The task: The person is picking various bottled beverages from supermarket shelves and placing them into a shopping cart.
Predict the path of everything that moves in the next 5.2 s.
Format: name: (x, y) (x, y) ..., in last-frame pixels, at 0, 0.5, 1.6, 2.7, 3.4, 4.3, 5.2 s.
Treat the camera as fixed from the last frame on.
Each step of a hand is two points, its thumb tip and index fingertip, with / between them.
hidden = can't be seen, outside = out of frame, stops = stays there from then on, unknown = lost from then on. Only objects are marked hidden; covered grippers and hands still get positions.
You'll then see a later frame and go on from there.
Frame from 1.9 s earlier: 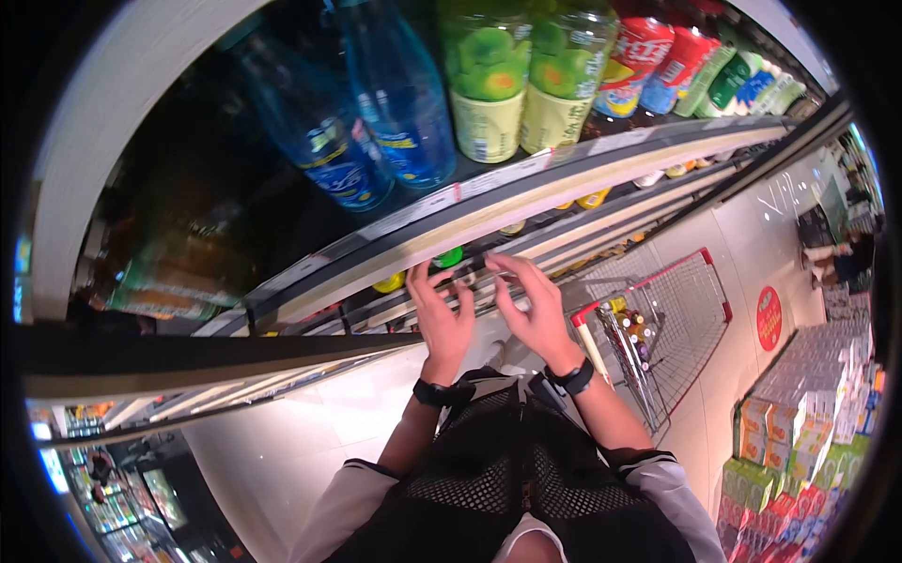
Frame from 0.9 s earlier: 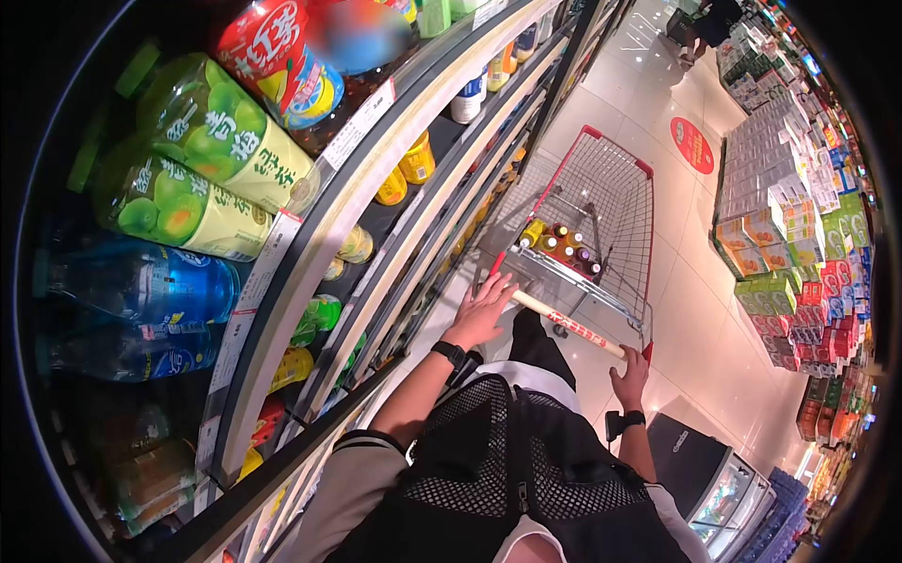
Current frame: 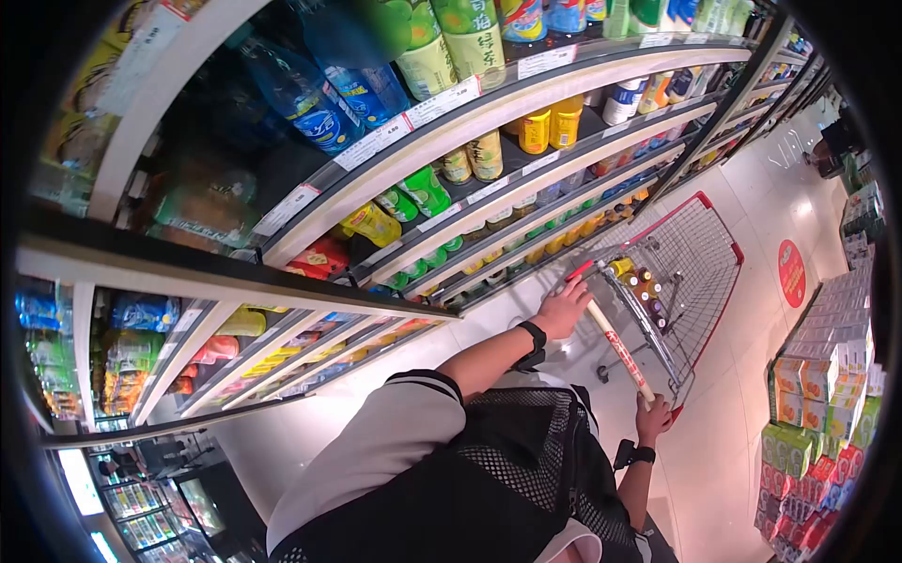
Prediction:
wire shopping cart with red trim: (668, 289) (666, 316) (620, 320) (606, 309) (612, 310) (615, 281) (595, 297)
yellow bottle with red lettering: (654, 289) (654, 289) (654, 289) (654, 289) (654, 289) (588, 323) (625, 327)
left hand: (568, 322)/(589, 294) (554, 359)/(584, 327) (495, 385)/(523, 360) (481, 390)/(503, 374) (483, 388)/(508, 372) (478, 387)/(500, 373) (484, 376)/(497, 364)
right hand: (637, 393)/(652, 394) (643, 414)/(654, 413) (592, 444)/(605, 442) (568, 458)/(578, 442) (569, 453)/(582, 444) (590, 321)/(602, 314) (629, 334)/(637, 330)

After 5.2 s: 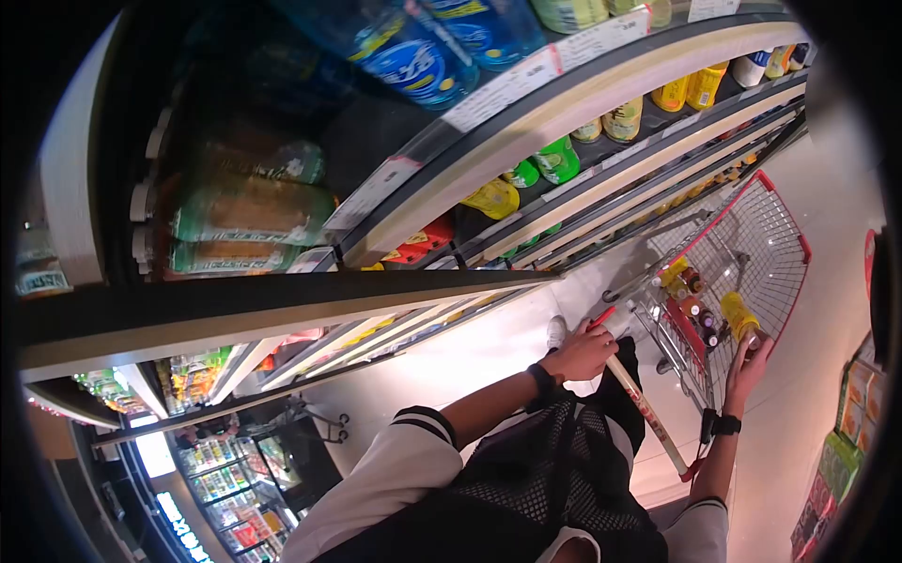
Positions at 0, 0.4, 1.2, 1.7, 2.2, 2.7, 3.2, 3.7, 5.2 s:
wire shopping cart with red trim: (726, 289) (672, 340) (672, 340) (672, 340) (672, 340) (733, 318) (750, 305) (755, 312) (608, 426)
yellow bottle with red lettering: (740, 317) (641, 307) (426, 254) (444, 241) (439, 234) hidden hidden hidden hidden
left hand: (598, 362)/(614, 350) (570, 349)/(570, 304) (521, 311)/(467, 254) (526, 266)/(525, 233) (515, 278)/(452, 230) (592, 373)/(616, 354) (594, 352)/(597, 347) (597, 351)/(599, 350) (495, 412)/(509, 408)
right hand: (749, 331)/(756, 327) (680, 352)/(698, 339) (423, 258)/(430, 231) (430, 227)/(428, 207) (585, 328)/(587, 307) (647, 450)/(672, 434) (656, 447)/(662, 448) (658, 450)/(661, 447) (562, 488)/(569, 484)

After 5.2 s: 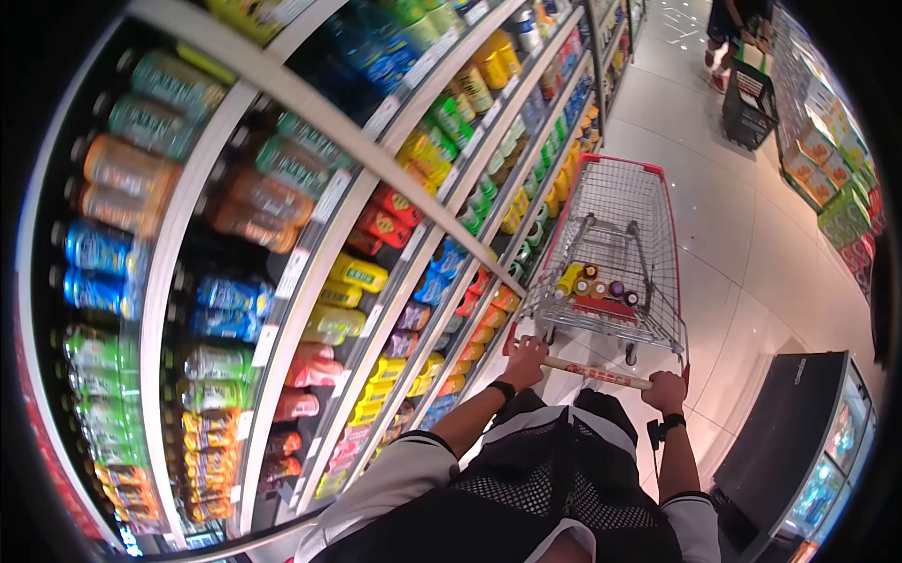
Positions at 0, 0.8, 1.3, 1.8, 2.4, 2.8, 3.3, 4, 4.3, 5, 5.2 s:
wire shopping cart with red trim: (613, 256) (579, 320) (594, 308) (596, 292) (592, 290) (583, 293) (508, 287) stops
red bottle with gold cap: (589, 273) (589, 273) (589, 273) (589, 273) (573, 305) (544, 303) (385, 268) (343, 257) (348, 254) hidden hidden
left hand: (536, 363)/(545, 349) (509, 420)/(513, 416) (513, 359)/(504, 349) (512, 358)/(506, 350) (512, 360)/(506, 354) (513, 356)/(509, 350) (448, 329)/(436, 303) (414, 291)/(363, 268) (417, 283)/(360, 263) (426, 291)/(404, 265) (401, 286)/(373, 256)
right hand: (648, 388)/(651, 383) (612, 463)/(614, 462) (596, 472)/(605, 462) (574, 323)/(584, 318) (582, 315)/(588, 315) (575, 313)/(581, 305) (433, 275)/(431, 257) (355, 259)/(352, 242) (350, 264)/(349, 243) (346, 246)/(344, 222) (349, 245)/(345, 221)

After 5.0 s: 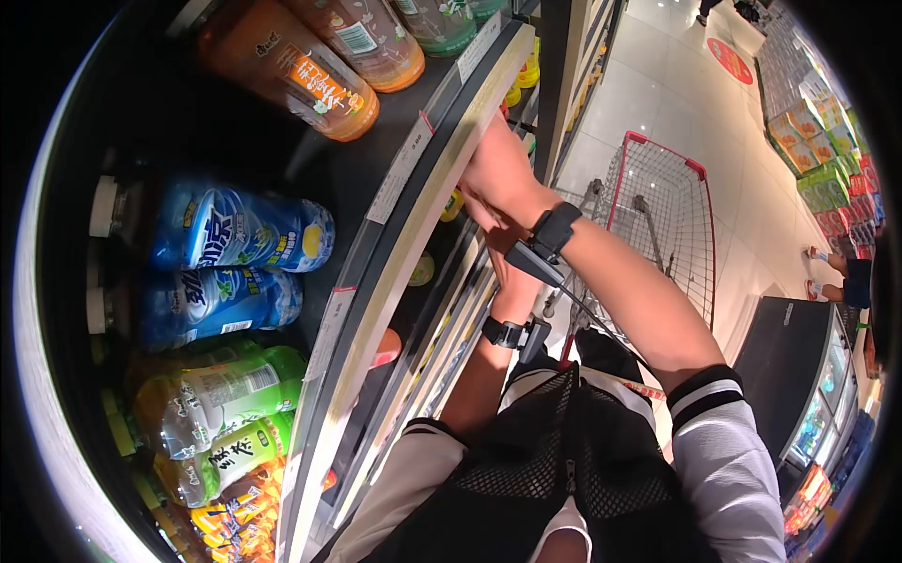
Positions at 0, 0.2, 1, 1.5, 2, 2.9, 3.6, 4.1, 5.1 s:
wire shopping cart with red trim: (658, 225) (658, 225) (658, 225) (669, 240) (660, 228) (662, 240) (653, 249) stops
yellow bottle with green label: (597, 261) (597, 261) (597, 261) (597, 261) (594, 263) (617, 268) (615, 273) (493, 243) (445, 255)
left hand: (538, 218)/(489, 185) (544, 207)/(479, 164) (595, 288)/(584, 261) (586, 306)/(578, 305) (583, 307)/(577, 306) (586, 304)/(575, 304) (596, 290)/(563, 246) (513, 272)/(439, 256) (492, 279)/(422, 258)
right hand: (449, 143)/(448, 104) (448, 143)/(444, 105) (639, 318)/(644, 308) (618, 290)/(620, 288) (581, 283)/(592, 280) (621, 269)/(627, 270) (654, 285)/(657, 282) (552, 251)/(555, 246) (441, 248)/(450, 240)

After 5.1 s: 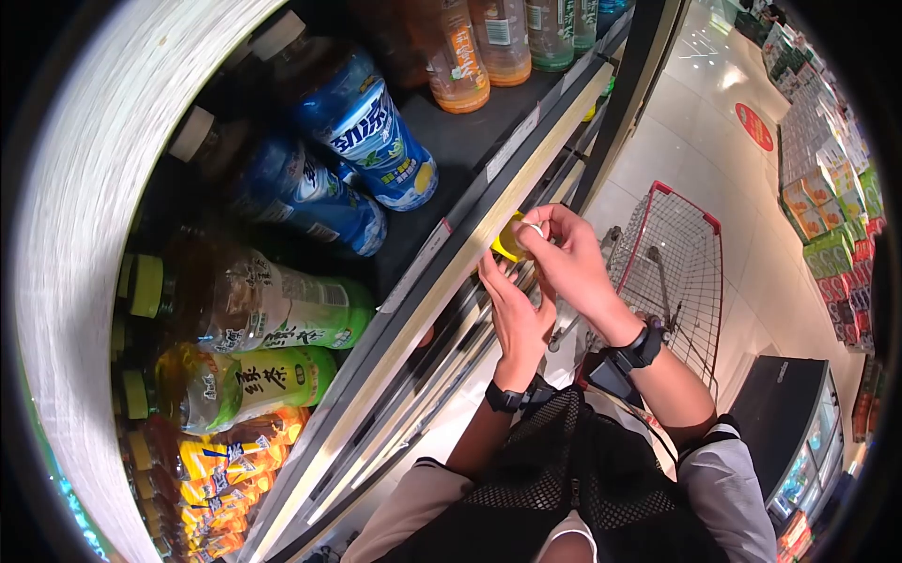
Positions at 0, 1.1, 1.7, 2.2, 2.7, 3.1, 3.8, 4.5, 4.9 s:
wire shopping cart with red trim: (669, 281) (669, 281) (669, 281) (662, 294) (670, 309) (689, 327) (682, 347) (665, 323) (674, 308)
yellow bottle with green label: (513, 238) (490, 227) stops
left hand: (544, 272)/(487, 240) (530, 258)/(490, 223) (566, 270)/(546, 236) (596, 401)/(593, 385) (591, 400)/(600, 378) (595, 416)/(605, 392) (571, 431)/(572, 417) (581, 424)/(580, 414) (573, 427)/(577, 407)
right hand: (520, 224)/(525, 222) (591, 260)/(583, 252) (680, 390)/(678, 386) (656, 431)/(670, 419) (657, 425)/(669, 422) (657, 427)/(670, 424) (633, 459)/(644, 457) (667, 414)/(671, 407) (629, 352)/(633, 340)

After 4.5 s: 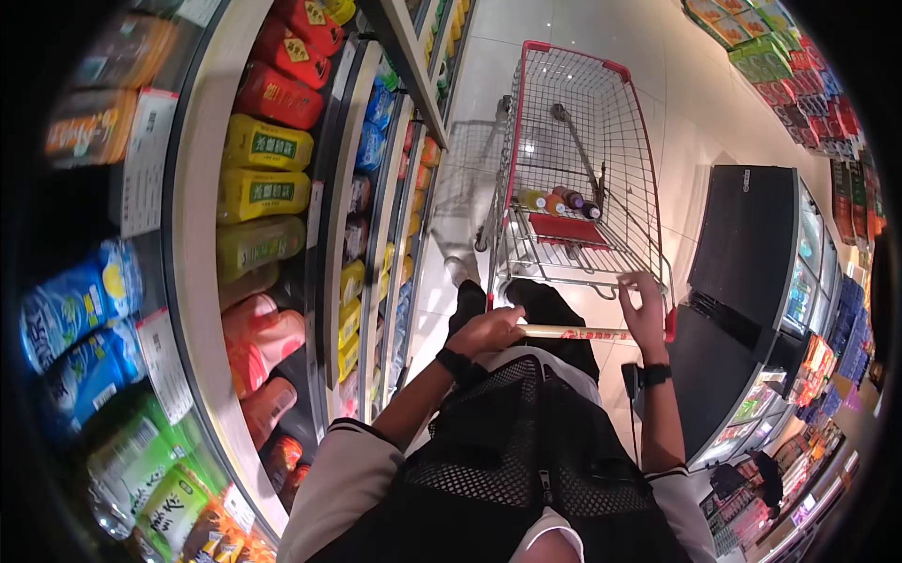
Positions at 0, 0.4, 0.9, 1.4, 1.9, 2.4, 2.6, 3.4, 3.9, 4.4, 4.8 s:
wire shopping cart with red trim: (578, 180) (586, 154) (580, 141) (590, 144) (587, 166) (509, 316) stops
pale green bottle with white cap: (534, 200) (534, 200) (534, 191) (546, 186) (592, 225) (281, 369) (250, 379) (255, 320) (268, 312) (280, 306) (280, 306)
left hand: (524, 327)/(520, 314) (519, 330)/(517, 305) (518, 325)/(507, 291) (518, 327)/(511, 292) (511, 319)/(509, 303) (366, 342)/(284, 344) (347, 340)/(259, 353) (353, 313)/(253, 325) (331, 314)/(244, 318) (351, 322)/(263, 329) (347, 331)/(275, 326)
right hand: (622, 288)/(624, 279) (556, 215)/(556, 200) (535, 206)/(540, 186) (549, 196)/(553, 181) (613, 222)/(624, 210) (333, 390)/(322, 354) (266, 413)/(246, 375) (233, 366)/(213, 324) (235, 339)/(220, 318) (299, 334)/(276, 316) (537, 305)/(533, 300)

